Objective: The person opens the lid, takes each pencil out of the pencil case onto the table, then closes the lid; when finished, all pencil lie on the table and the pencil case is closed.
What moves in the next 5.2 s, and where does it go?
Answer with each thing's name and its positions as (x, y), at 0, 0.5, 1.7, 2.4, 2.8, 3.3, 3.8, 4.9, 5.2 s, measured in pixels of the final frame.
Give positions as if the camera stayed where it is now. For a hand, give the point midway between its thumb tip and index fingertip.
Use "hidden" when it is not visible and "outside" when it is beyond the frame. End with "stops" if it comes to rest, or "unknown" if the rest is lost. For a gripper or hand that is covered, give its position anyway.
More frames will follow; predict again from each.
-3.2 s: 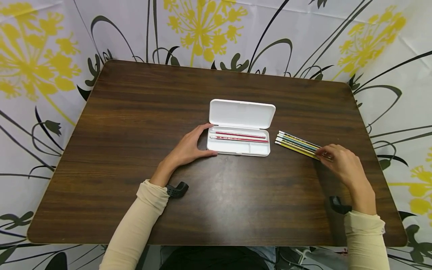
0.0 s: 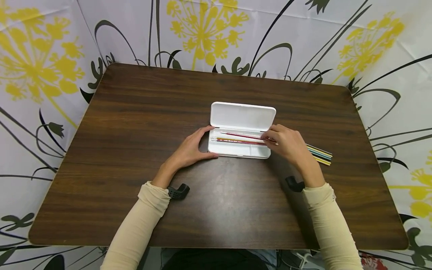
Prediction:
red pencil: (246, 137) (302, 148) (300, 154) (316, 163) stops
yellow pencil: (238, 141) (238, 141) (238, 141) (238, 141) (238, 141) (237, 139) (237, 139) (303, 149) (303, 150)
right hand: (255, 141) (307, 159) (306, 163) (261, 142) (248, 140) (248, 142) (248, 142) (315, 163) (315, 164)

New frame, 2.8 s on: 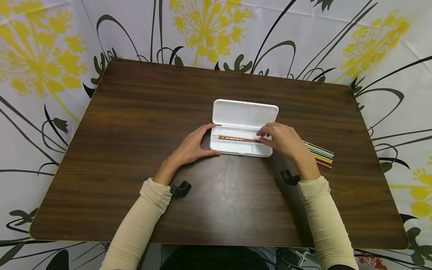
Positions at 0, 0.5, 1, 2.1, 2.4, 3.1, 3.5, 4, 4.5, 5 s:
yellow pencil: (239, 138) (239, 137) (239, 137) (305, 148) (305, 149) (301, 157) stops
right hand: (250, 139) (249, 140) (250, 140) (317, 162) (317, 163) (312, 169) (313, 167) (270, 146) (246, 139) (249, 139)

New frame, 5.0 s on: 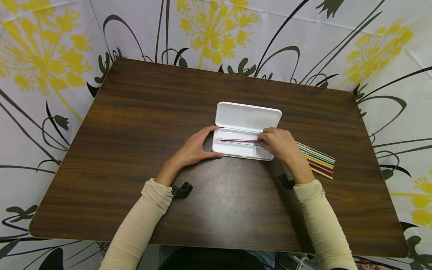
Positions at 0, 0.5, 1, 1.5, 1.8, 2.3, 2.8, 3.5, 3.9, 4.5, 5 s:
red pencil: (241, 141) (253, 133) (309, 148) (311, 153) (307, 160) (303, 166) (303, 166) (297, 163) stops
black pencil: hidden hidden hidden hidden hidden hidden hidden hidden (241, 139) (246, 133) (282, 142)
right hand: (251, 142) (265, 140) (316, 162) (322, 169) (316, 174) (311, 176) (311, 174) (257, 143) (252, 141) (255, 138) (292, 151)

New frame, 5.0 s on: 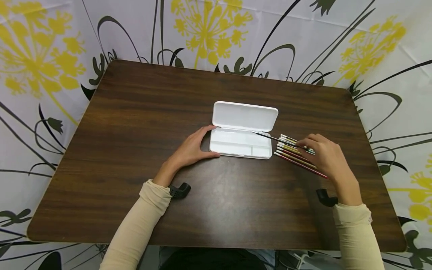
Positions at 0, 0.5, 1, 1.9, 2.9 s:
black pencil: (279, 140) (317, 147) (306, 150) (304, 151) hidden
right hand: (289, 149) (329, 160) (319, 163) (311, 164) (266, 111)

